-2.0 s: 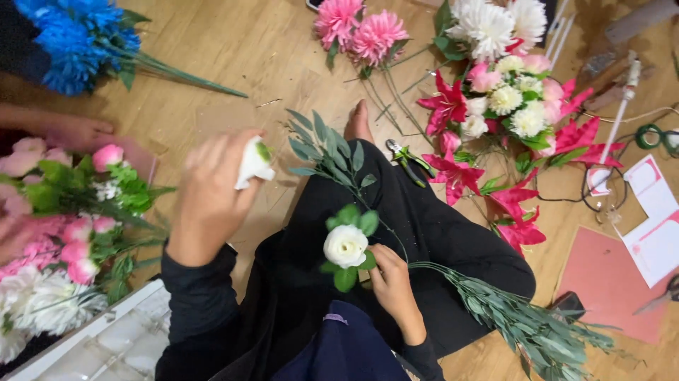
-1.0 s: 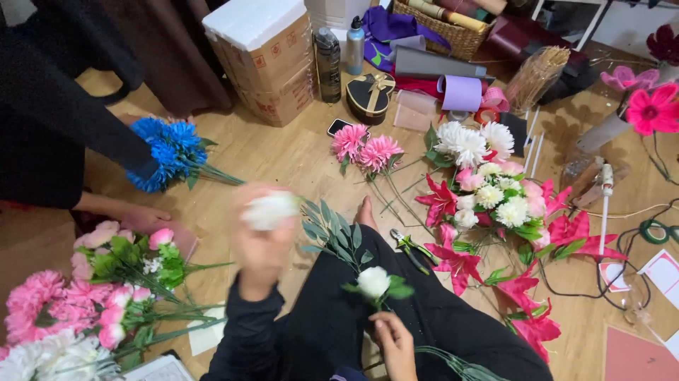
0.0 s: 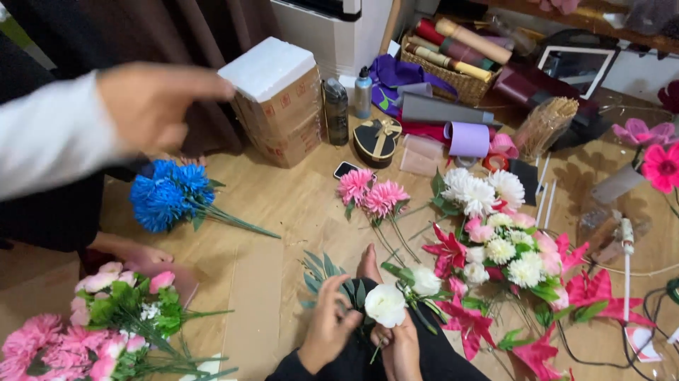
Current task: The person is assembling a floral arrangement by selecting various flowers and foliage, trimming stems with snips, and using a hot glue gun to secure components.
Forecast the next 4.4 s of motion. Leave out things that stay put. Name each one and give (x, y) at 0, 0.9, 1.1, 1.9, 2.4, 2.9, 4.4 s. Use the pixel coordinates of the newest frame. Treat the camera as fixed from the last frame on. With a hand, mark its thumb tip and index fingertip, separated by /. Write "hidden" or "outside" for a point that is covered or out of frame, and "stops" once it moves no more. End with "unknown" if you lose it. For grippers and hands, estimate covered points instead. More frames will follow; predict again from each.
white rose head: (385, 305) (239, 198) (268, 193) (324, 231) (346, 245) (383, 294) (387, 299)
white rose with leafy stem: (423, 283) (441, 303) (416, 298) (429, 305) (413, 284) (419, 310) (497, 277)
left hand: (360, 315)/(352, 279) (269, 212)/(231, 190) (290, 194)/(243, 180) unknown
right hand: (386, 319)/(385, 297) (422, 325)/(416, 326) (399, 319)/(393, 322) (412, 338)/(406, 338) (402, 321)/(384, 329) (400, 346)/(388, 347) outside

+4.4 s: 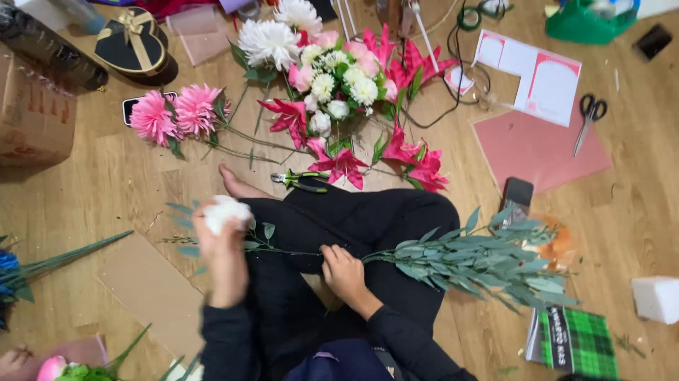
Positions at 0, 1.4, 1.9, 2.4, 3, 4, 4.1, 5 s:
white rose head: (227, 215) (285, 280) (264, 266) (271, 258) (275, 256) (271, 269) (270, 270) (256, 263)
large eucalyptus bunch: (472, 259) (418, 280) (411, 253) (411, 253) (411, 253) (411, 253) (411, 253) (425, 231)
thin green stem with buds: (249, 246) (206, 260) (190, 262) (194, 262) (195, 243) (179, 262) stops
green and black snips: (299, 181) (299, 181) (299, 181) (290, 179) (335, 233) (324, 282) (322, 284) (343, 266)
left hand: (241, 219)/(226, 207) (285, 261)/(296, 259) (258, 245)/(277, 244) (260, 239)/(279, 239) (263, 236)/(281, 244) (257, 248)/(280, 254) (258, 249)/(280, 256) (241, 244)/(266, 246)
right hand: (324, 258)/(322, 248) (306, 258)/(302, 268) (298, 205)/(299, 205) (299, 188)/(301, 182) (347, 249)/(334, 236) (330, 284)/(314, 288) (321, 296)/(309, 296) (334, 286)/(334, 254)

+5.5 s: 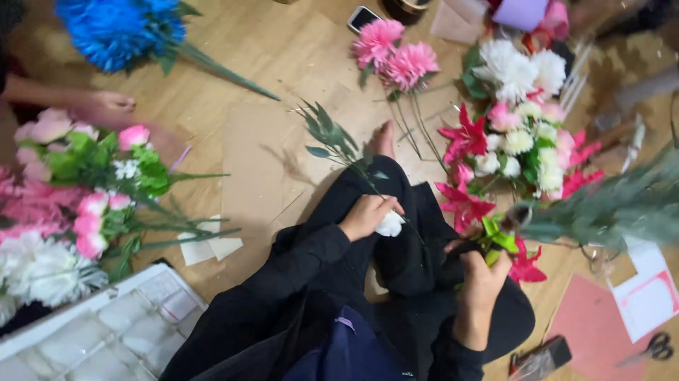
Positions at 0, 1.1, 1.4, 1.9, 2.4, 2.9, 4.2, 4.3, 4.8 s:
white rose head: (389, 223) (389, 229) (385, 233) (384, 248) (391, 289) (444, 232) (461, 176) stops
large eucalyptus bunch: (610, 212) (159, 153) stops
thin green stem with buds: (345, 153) (377, 155) (385, 154) (388, 171) (406, 208) (471, 232) (472, 240) (470, 249) (500, 240)
small cluster of gray-green leaves: hidden hidden hidden hidden hidden hidden (538, 269) (610, 304) (504, 278)
green and black snips: (496, 237) (501, 380) (456, 371) (458, 375) (460, 380) stops
left hand: (393, 199)/(401, 212) (408, 209)/(400, 224) (407, 213)/(398, 229) (407, 232)/(400, 242) (414, 277)/(396, 276) (447, 252)/(453, 240) (463, 286)/(462, 283) (450, 298)/(450, 293) (457, 272)/(466, 232)
right hand: (456, 255)/(458, 238) (491, 368)/(511, 371) (447, 361)/(442, 376) (493, 292)/(493, 283) (412, 254)/(410, 250) (454, 261)/(453, 255) (498, 273)/(497, 276) (556, 295)/(552, 296) (519, 304)/(516, 309)

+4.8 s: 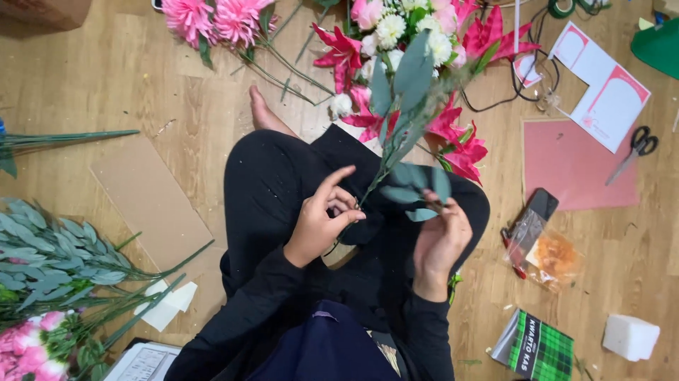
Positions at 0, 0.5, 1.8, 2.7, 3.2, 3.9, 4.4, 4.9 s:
thin green stem with buds: (387, 159) (390, 173) (326, 188) (354, 187) (369, 193) (368, 240) (332, 112) (303, 65)
small cluster of gray-green leaves: (417, 190) (381, 229) (415, 216) (466, 204) (407, 198) (549, 216) (448, 222) (438, 209)
left hand: (363, 214)/(351, 170) (377, 233)/(376, 215) (349, 205)/(353, 206) (368, 218)/(369, 216) (371, 221)/(366, 215) (378, 234)/(377, 234) (347, 120)/(341, 118) (356, 68)/(335, 56)
right hand: (442, 208)/(439, 215) (379, 204)/(379, 202) (372, 211)/(368, 209) (462, 189)/(464, 183) (389, 207)/(386, 214) (500, 197)/(507, 201) (432, 228)/(427, 230) (420, 223)/(416, 227)

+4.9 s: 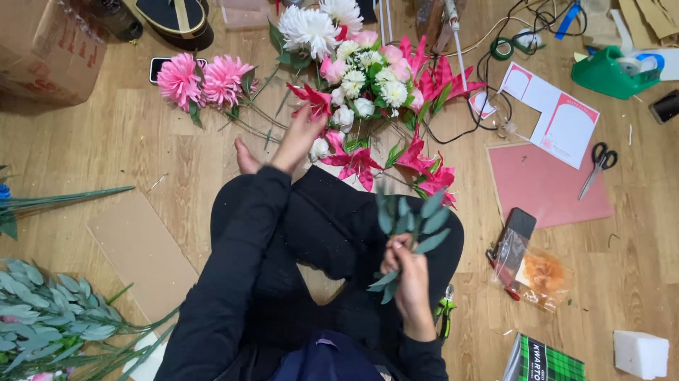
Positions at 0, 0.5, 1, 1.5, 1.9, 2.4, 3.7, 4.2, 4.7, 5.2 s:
small cluster of gray-green leaves: (408, 228) (352, 222) (286, 201) (319, 222) (284, 231) (221, 275) hidden (244, 259) (212, 211) (323, 47)
left hand: (322, 113)/(307, 105) (337, 231)/(346, 209) (301, 210)/(309, 212) (325, 238)/(337, 241) (302, 244)/(307, 249) (217, 288)/(208, 284) (239, 208)/(231, 206) (230, 253)/(230, 255) (219, 213)/(216, 213) (344, 59)/(331, 76)
right hand: (393, 243)/(391, 247) (344, 238)/(342, 242) (364, 238)/(362, 233) (325, 248)/(316, 240) (309, 280)/(294, 277) (348, 250)/(335, 252) unknown

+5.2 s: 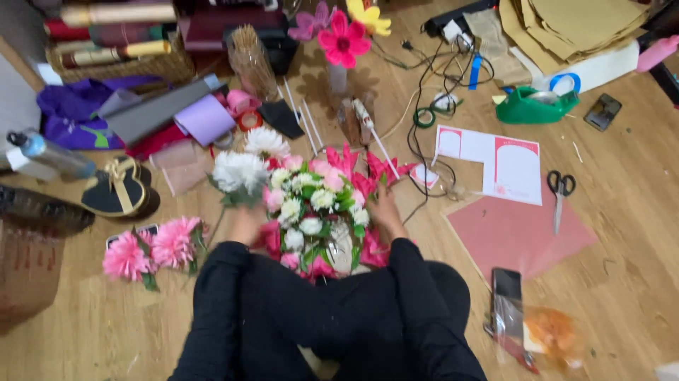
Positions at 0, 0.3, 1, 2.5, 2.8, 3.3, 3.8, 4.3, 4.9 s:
small cluster of gray-green leaves: (244, 197) (308, 203) (315, 219) (314, 175) (314, 178) (311, 180) (300, 164) stops
thin wooden skewer: hidden hidden hidden (361, 150) (354, 166) (355, 169) (355, 177) (341, 187) (341, 187)
left hand: (265, 202)/(261, 215) (307, 218)/(301, 216) (312, 229)/(305, 229) (322, 189)/(302, 166) (312, 189)/(286, 157) (286, 189)/(283, 170) (296, 172)/(280, 151) (313, 182)/(292, 156) (314, 182)/(296, 159)
right hand: (364, 199)/(375, 183) (366, 199)/(370, 194) (367, 223)/(369, 229) (367, 148)/(367, 146) (358, 180)/(356, 170) (351, 186)/(350, 182) (343, 182)/(341, 183) (325, 189)/(324, 187) (326, 188)/(325, 188)

